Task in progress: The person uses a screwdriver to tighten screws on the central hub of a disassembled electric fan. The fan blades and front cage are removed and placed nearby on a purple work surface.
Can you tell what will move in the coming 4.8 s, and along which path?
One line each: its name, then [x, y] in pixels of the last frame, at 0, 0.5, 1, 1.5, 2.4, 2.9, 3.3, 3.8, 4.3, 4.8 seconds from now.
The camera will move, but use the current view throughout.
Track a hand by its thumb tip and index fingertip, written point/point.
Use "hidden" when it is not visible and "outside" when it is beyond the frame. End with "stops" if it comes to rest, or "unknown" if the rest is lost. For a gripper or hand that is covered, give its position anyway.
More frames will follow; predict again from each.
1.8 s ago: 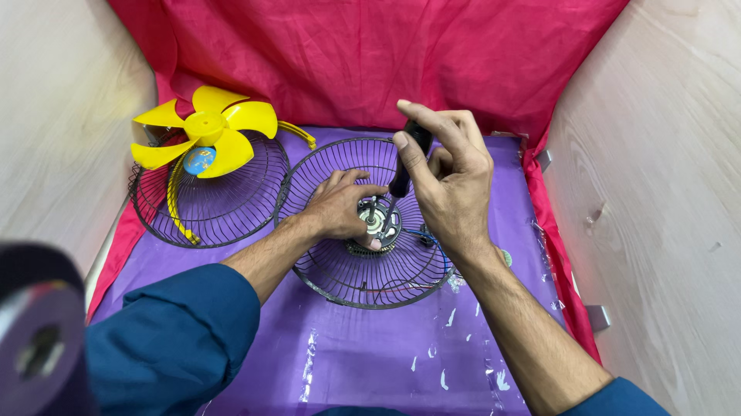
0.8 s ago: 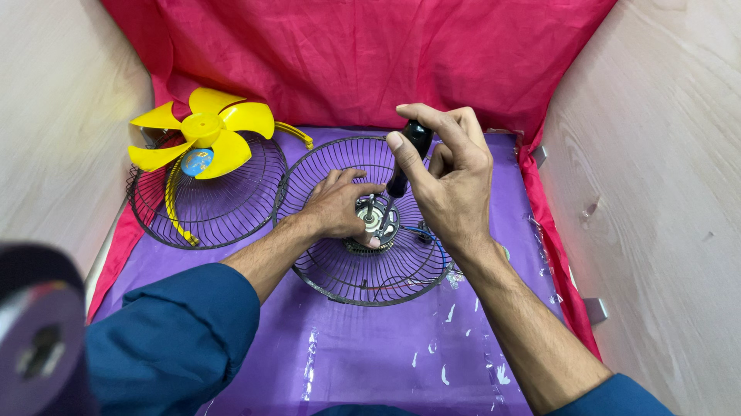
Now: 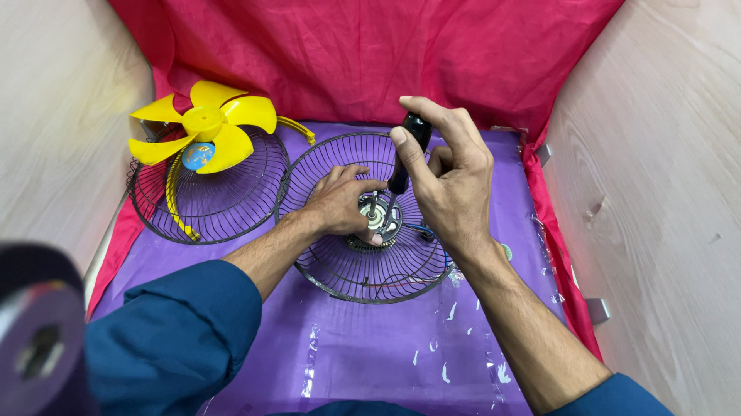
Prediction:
right hand: [399, 135]/[406, 101] [403, 135]/[411, 101] [421, 135]/[426, 94] [408, 132]/[415, 96] [406, 136]/[415, 97] [396, 136]/[408, 99] [401, 133]/[409, 95] [403, 133]/[416, 96] [412, 129]/[416, 91] [407, 135]/[414, 95]

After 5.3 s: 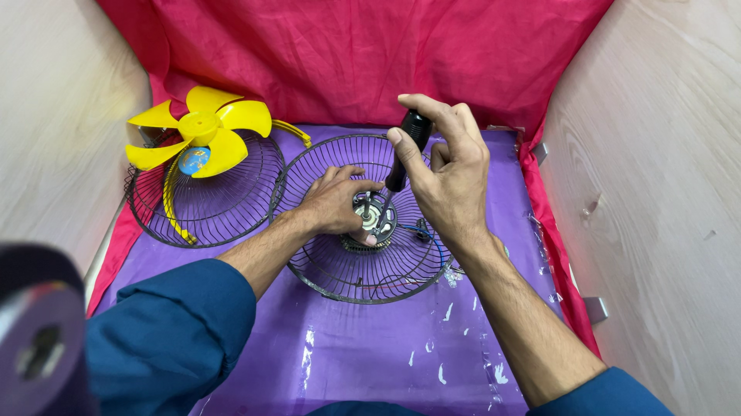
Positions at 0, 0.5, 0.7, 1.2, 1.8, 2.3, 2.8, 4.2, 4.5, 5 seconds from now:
right hand: [395, 131]/[405, 95] [392, 131]/[400, 98] [393, 137]/[401, 85] [381, 139]/[392, 97] [393, 136]/[403, 103] [377, 144]/[387, 110] [379, 143]/[385, 117] [392, 144]/[387, 109] [382, 142]/[407, 126] [423, 94]/[378, 108]

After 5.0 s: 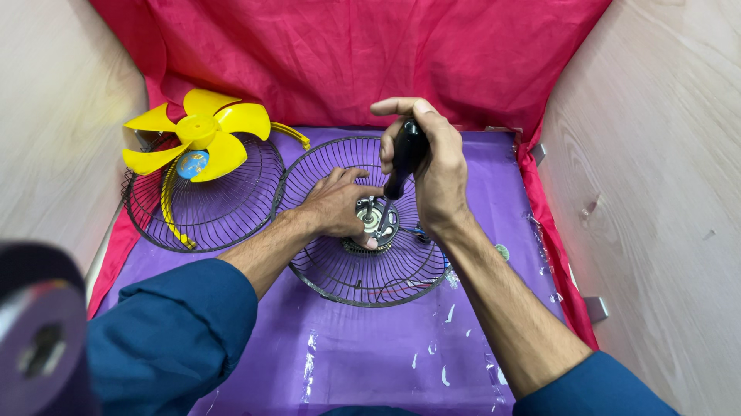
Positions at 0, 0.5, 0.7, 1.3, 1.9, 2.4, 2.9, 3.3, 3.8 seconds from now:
right hand: [423, 96]/[379, 110] [406, 89]/[374, 126] [396, 88]/[380, 143] [390, 114]/[376, 109] [403, 79]/[399, 144] [412, 101]/[379, 118] [403, 95]/[399, 149] [416, 109]/[390, 136] [413, 100]/[397, 150]

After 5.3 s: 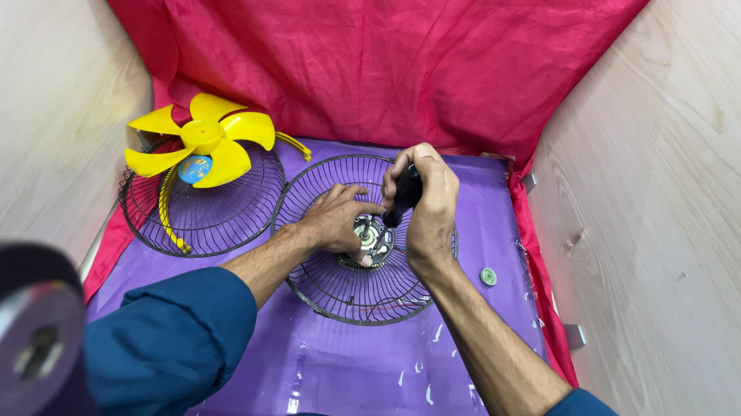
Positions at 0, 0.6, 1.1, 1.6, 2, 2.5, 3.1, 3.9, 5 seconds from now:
right hand: [425, 142]/[399, 176] [419, 113]/[407, 168] [402, 130]/[400, 167] [432, 133]/[395, 145] [440, 123]/[422, 175] [442, 143]/[399, 169] [430, 115]/[414, 171] [412, 145]/[372, 124] [427, 137]/[394, 148]

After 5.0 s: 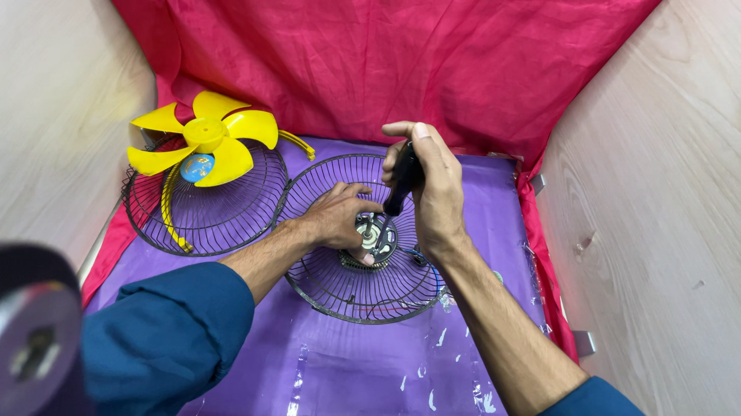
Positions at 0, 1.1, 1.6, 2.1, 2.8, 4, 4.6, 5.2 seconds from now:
black-handled screwdriver: [398, 193] [409, 198] [396, 202] [411, 201] [404, 200] [398, 197] [402, 198] [407, 198]
right hand: [426, 129]/[393, 141] [417, 124]/[407, 156] [412, 135]/[388, 156] [439, 117]/[424, 163] [407, 115]/[407, 167] [429, 127]/[391, 149] [438, 120]/[409, 157] [429, 109]/[407, 151]

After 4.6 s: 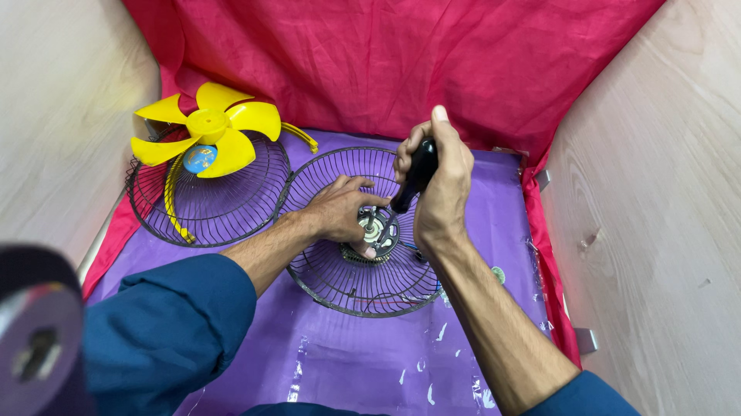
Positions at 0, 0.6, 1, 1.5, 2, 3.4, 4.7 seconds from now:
right hand: [446, 111]/[416, 149] [437, 100]/[413, 143] [435, 121]/[403, 146] [445, 111]/[416, 160] [418, 119]/[405, 175] [404, 123]/[380, 161] [425, 120]/[399, 148]

